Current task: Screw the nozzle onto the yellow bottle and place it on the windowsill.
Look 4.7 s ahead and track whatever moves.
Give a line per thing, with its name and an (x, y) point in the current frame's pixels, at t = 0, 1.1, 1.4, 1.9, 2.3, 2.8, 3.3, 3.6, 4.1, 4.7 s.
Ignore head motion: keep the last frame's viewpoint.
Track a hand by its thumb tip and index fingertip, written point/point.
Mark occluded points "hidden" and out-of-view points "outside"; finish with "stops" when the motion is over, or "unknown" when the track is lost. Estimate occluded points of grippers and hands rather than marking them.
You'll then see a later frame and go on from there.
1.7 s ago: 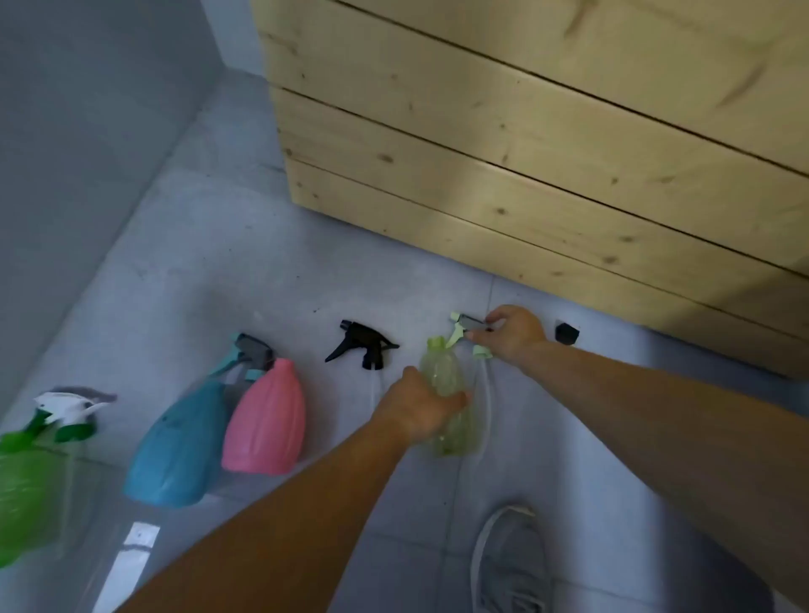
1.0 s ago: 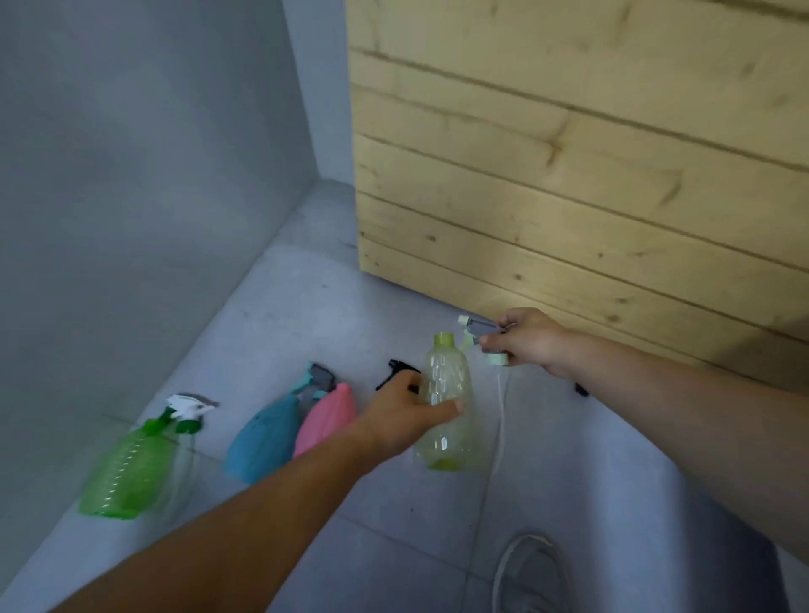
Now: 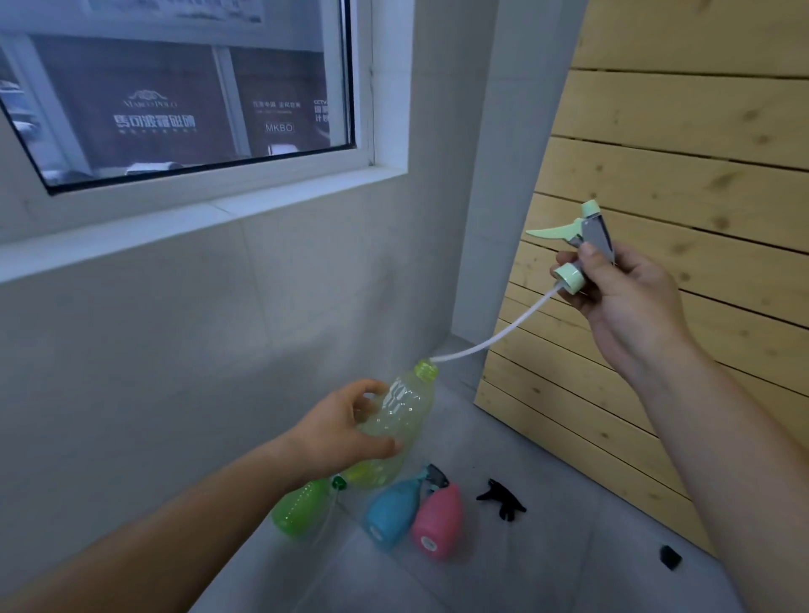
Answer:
translucent yellow bottle: (393, 422) (438, 435) (441, 437) (437, 434) (437, 435) (441, 433) (445, 420) (441, 415) (411, 351) (355, 133)
gray and pale green spray nozzle: (589, 236) (482, 328) (481, 330) (475, 327) (481, 330) (482, 326) (477, 303) (473, 304) (416, 246) (349, 26)
left hand: (398, 451)/(392, 398) (451, 453)/(450, 408) (456, 450)/(450, 407) (453, 445)/(443, 400) (458, 449)/(446, 404) (459, 440)/(451, 400) (456, 417)/(455, 402) (454, 413)/(450, 394) (408, 333)/(412, 332) (352, 142)/(341, 117)
right hand: (586, 247)/(575, 239) (474, 363)/(470, 339) (462, 355)/(466, 339) (457, 352)/(457, 336) (458, 358)/(459, 343) (465, 352)/(461, 338) (478, 331)/(459, 325) (471, 330)/(460, 325) (441, 331)/(436, 331) (363, 135)/(363, 110)

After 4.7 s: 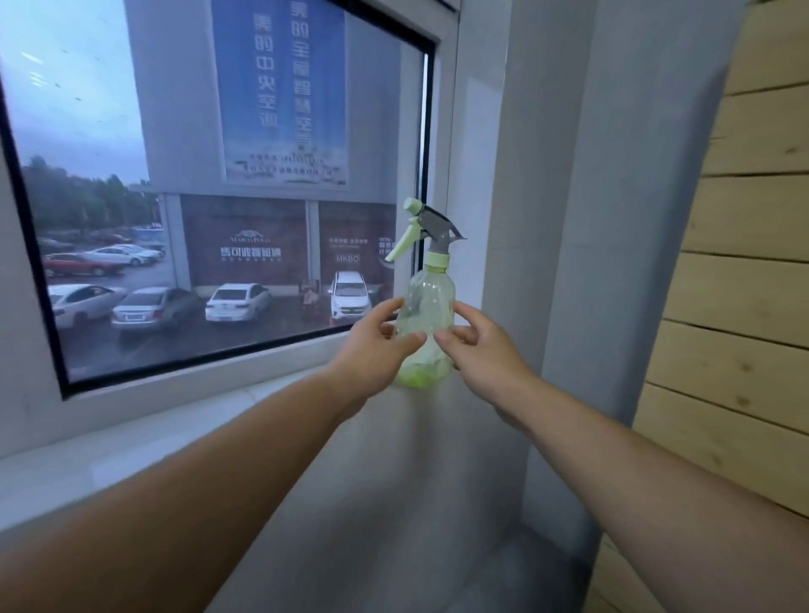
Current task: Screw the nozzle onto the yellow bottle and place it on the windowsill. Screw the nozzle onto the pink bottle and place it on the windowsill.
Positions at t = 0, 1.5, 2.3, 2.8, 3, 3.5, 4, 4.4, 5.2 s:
gray and pale green spray nozzle: (431, 225) (413, 251) stops
left hand: (422, 335)/(411, 303) (467, 460)/(451, 456) outside outside outside outside outside outside outside
right hand: (437, 330)/(438, 300) (526, 492)/(527, 478) outside outside outside outside outside outside outside

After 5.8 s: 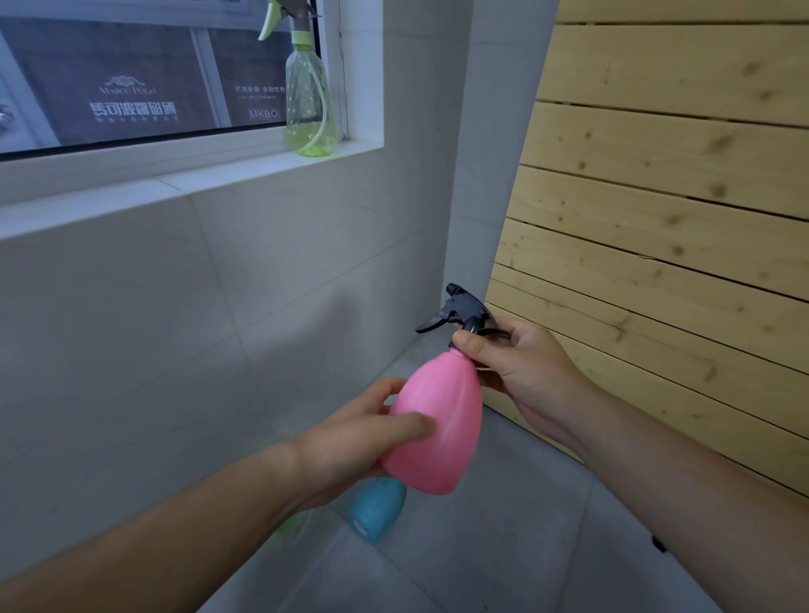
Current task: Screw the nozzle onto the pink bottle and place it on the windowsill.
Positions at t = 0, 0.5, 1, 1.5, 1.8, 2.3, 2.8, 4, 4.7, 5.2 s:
pink bottle: (437, 421) (439, 417) (443, 426) (441, 424) (445, 425) (436, 416) (430, 412) (368, 333) (247, 120) (249, 122)
black spray nozzle: (463, 312) (461, 308) (452, 314) (453, 311) (446, 311) (452, 291) (450, 294) (359, 208) (211, 5) (212, 15)
left hand: (434, 428)/(431, 397) (441, 416)/(430, 401) (454, 407)/(443, 399) (456, 409)/(441, 391) (445, 396)/(440, 399) (443, 391)/(446, 381) (447, 394)/(430, 380) (352, 291)/(359, 297) (231, 101)/(235, 96) (230, 107)/(228, 106)
right hand: (453, 337)/(452, 331) (453, 328)/(455, 334) (445, 328)/(451, 347) (448, 325)/(454, 346) (448, 327)/(450, 348) (460, 315)/(443, 318) (456, 321)/(441, 326) (378, 324)/(381, 284) (245, 102)/(262, 90) (244, 102)/(262, 92)

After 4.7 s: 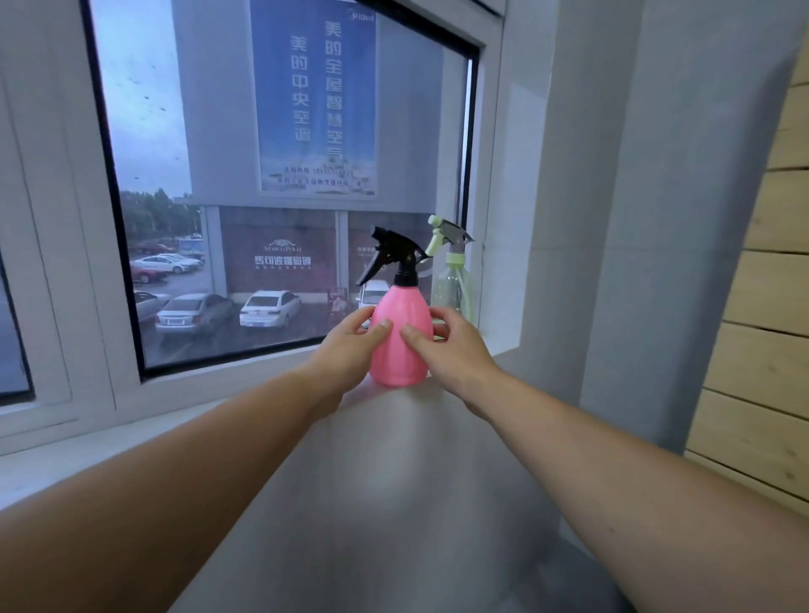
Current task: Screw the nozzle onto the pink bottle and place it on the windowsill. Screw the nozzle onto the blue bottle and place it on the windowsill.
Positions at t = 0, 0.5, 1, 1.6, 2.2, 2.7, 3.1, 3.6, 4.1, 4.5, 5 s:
left hand: (390, 322)/(392, 314) (384, 322)/(380, 316) (386, 334)/(358, 329) outside outside outside outside outside outside outside outside
right hand: (404, 327)/(419, 310) (401, 321)/(415, 307) (439, 354)/(459, 336) outside outside outside outside outside outside outside outside

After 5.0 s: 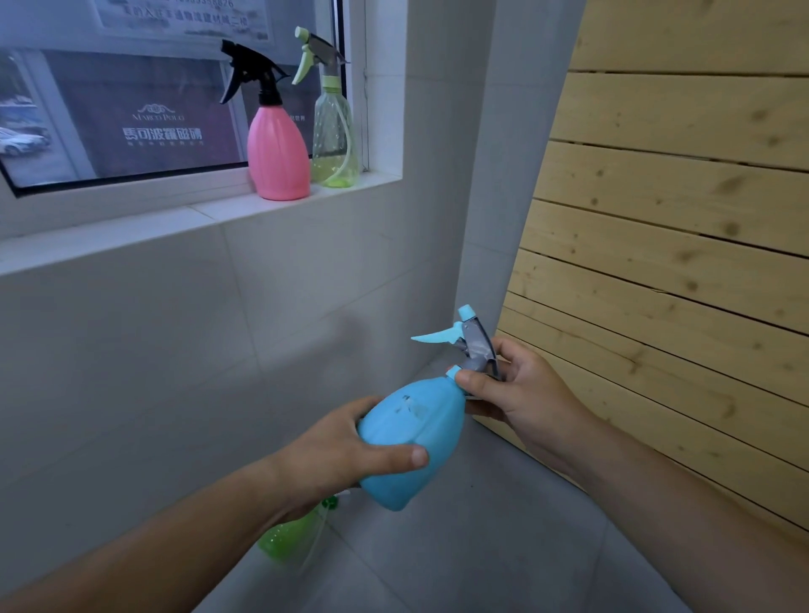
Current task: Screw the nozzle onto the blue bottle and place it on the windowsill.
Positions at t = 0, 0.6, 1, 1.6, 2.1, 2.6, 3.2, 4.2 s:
blue bottle: (412, 440) (424, 443) (427, 448) (430, 448) (419, 448) (422, 441) (409, 445) (204, 162)
gray and blue spray nozzle: (470, 339) (468, 338) (462, 341) (460, 335) (459, 329) (461, 322) (456, 327) (170, 35)
left hand: (430, 468)/(415, 408) (442, 473)/(417, 426) (437, 441)/(415, 428) (436, 437)/(435, 420) (426, 415)/(442, 411) (429, 406)/(433, 400) (423, 414)/(427, 408) (170, 132)/(180, 146)
right hand: (456, 372)/(459, 352) (455, 365)/(453, 355) (456, 365)/(453, 355) (457, 363)/(451, 354) (456, 359)/(443, 348) (457, 352)/(446, 340) (447, 360)/(438, 343) (206, 175)/(211, 116)

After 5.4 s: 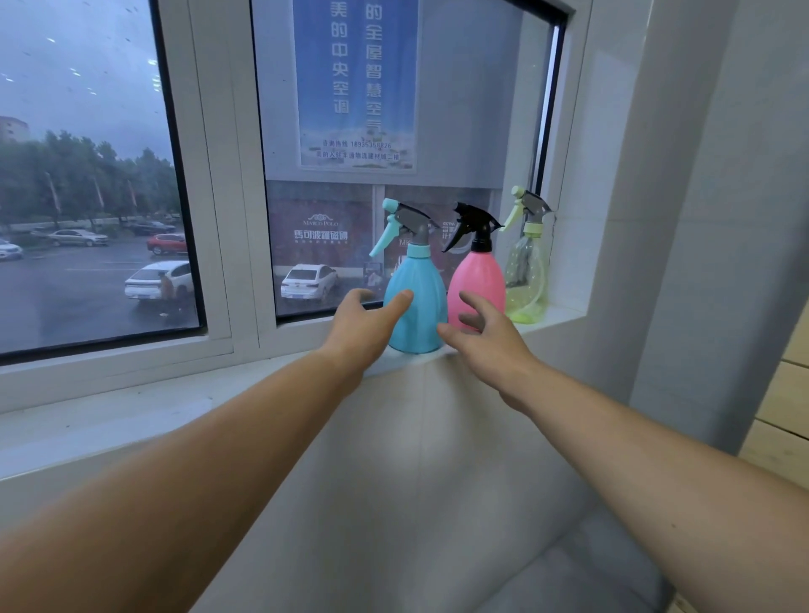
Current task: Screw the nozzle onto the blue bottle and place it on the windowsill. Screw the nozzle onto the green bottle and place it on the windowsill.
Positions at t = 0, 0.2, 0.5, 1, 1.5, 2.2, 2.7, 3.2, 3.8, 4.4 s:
left hand: (409, 290)/(377, 291) (424, 324)/(394, 321) (459, 525)/(441, 545) outside outside outside outside outside outside outside
right hand: (441, 326)/(463, 292) (470, 363)/(484, 335) (500, 534)/(501, 521) outside outside outside outside outside outside outside

